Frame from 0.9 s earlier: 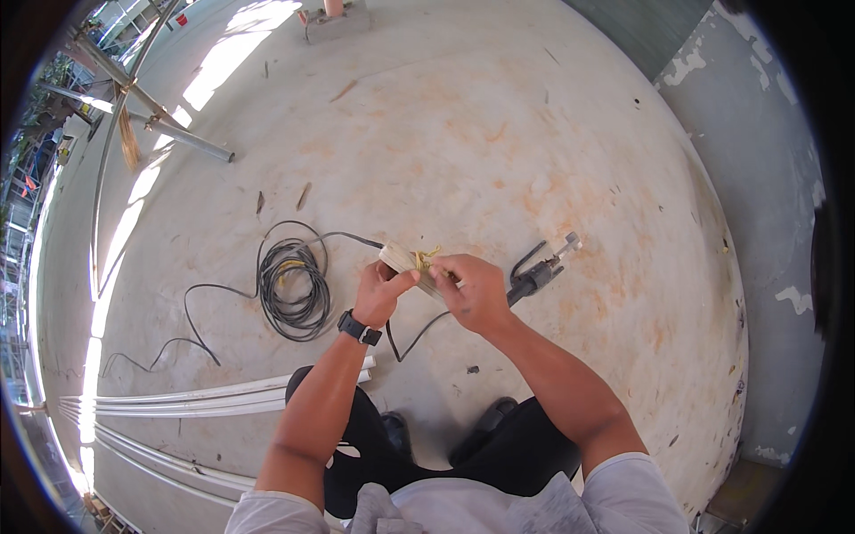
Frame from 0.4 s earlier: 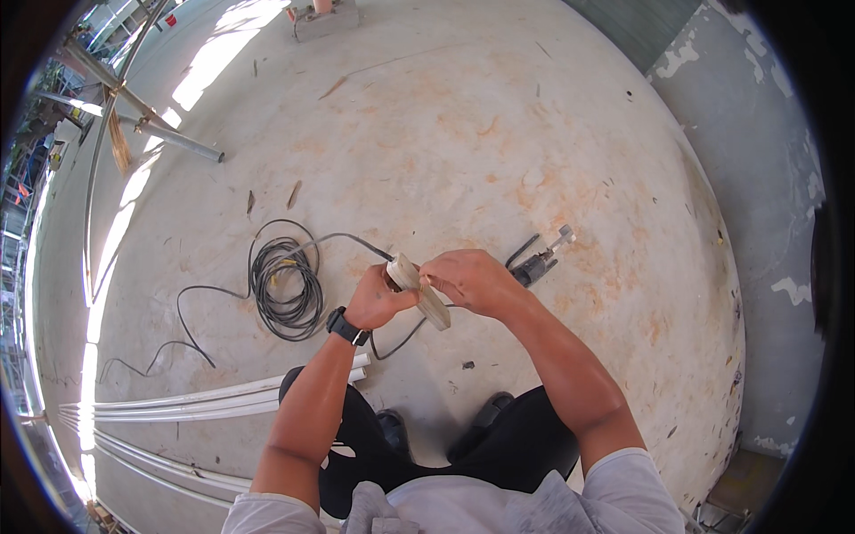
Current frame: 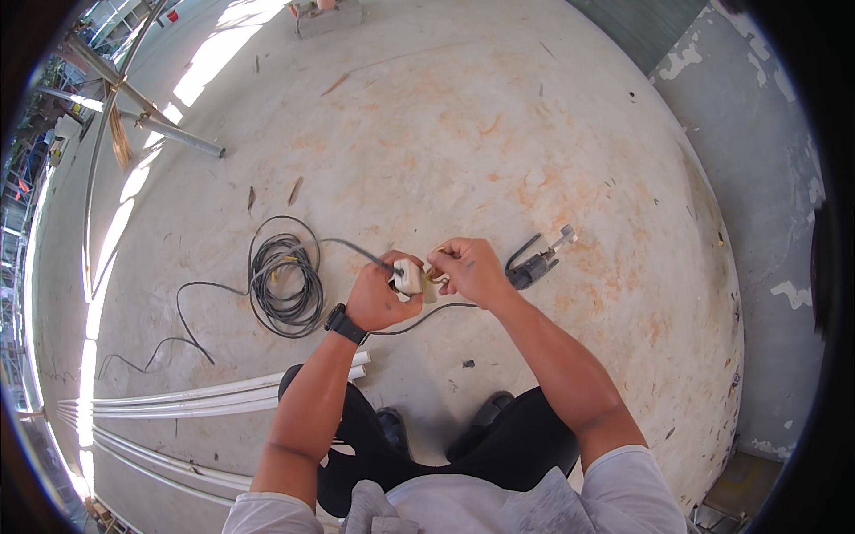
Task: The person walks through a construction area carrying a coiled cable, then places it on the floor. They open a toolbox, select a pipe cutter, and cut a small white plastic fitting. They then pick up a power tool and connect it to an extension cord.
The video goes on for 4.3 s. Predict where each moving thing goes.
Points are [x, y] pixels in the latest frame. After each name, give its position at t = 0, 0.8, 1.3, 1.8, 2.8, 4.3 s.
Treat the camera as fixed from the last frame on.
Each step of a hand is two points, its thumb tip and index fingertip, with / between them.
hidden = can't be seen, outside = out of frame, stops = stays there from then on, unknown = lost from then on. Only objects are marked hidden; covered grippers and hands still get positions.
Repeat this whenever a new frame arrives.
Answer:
beige extension cord power strip: [412, 279] [410, 297] [411, 295] [408, 281] [410, 285] [473, 258]
left hand: [421, 296]/[421, 271] [397, 293]/[407, 273] [408, 295]/[419, 274] [416, 292]/[414, 267] [390, 260]/[389, 278] [406, 374]/[410, 345]
right hand: [430, 257]/[429, 264] [431, 296]/[420, 271] [422, 286]/[429, 278] [422, 269]/[437, 278] [459, 227]/[467, 257] [470, 328]/[469, 317]

